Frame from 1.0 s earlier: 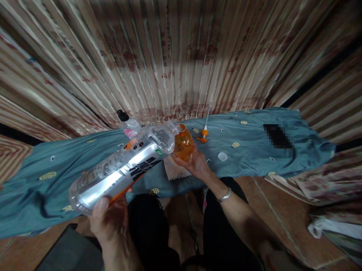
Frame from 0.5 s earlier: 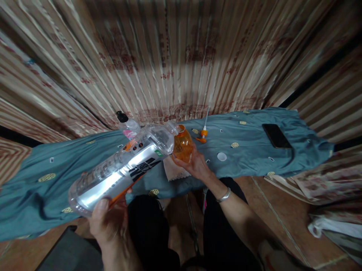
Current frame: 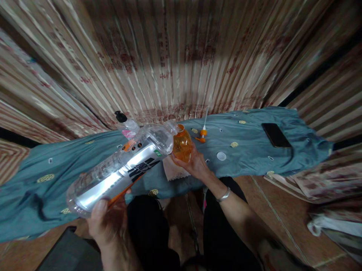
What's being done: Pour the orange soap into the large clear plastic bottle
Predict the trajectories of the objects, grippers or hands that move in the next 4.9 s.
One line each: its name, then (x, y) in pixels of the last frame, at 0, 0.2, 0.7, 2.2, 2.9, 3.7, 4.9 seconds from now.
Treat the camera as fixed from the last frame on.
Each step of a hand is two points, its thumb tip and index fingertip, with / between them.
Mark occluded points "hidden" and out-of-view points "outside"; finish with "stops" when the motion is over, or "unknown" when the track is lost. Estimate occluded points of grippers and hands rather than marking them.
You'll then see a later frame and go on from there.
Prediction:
left hand: (115, 195)/(89, 173) (115, 196)/(94, 175) (115, 194)/(97, 175) (114, 194)/(95, 174) (114, 195)/(77, 172) (116, 194)/(86, 172) (114, 195)/(67, 174)

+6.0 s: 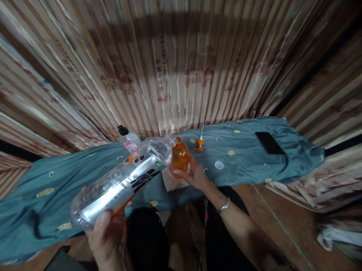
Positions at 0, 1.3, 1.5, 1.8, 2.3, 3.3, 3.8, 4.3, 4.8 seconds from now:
left hand: (119, 203)/(83, 183) (118, 205)/(74, 185) (118, 204)/(73, 184) (121, 203)/(72, 183) (120, 201)/(78, 184) (119, 201)/(80, 184) (120, 201)/(83, 184) (117, 204)/(90, 187) (119, 204)/(85, 184)

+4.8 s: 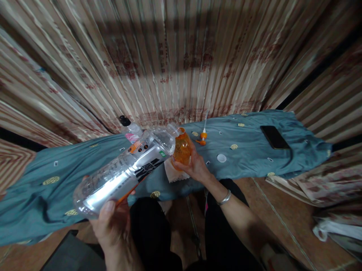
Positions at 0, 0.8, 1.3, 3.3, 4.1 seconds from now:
left hand: (122, 193)/(87, 173) (122, 191)/(102, 175) (120, 191)/(103, 175) unknown

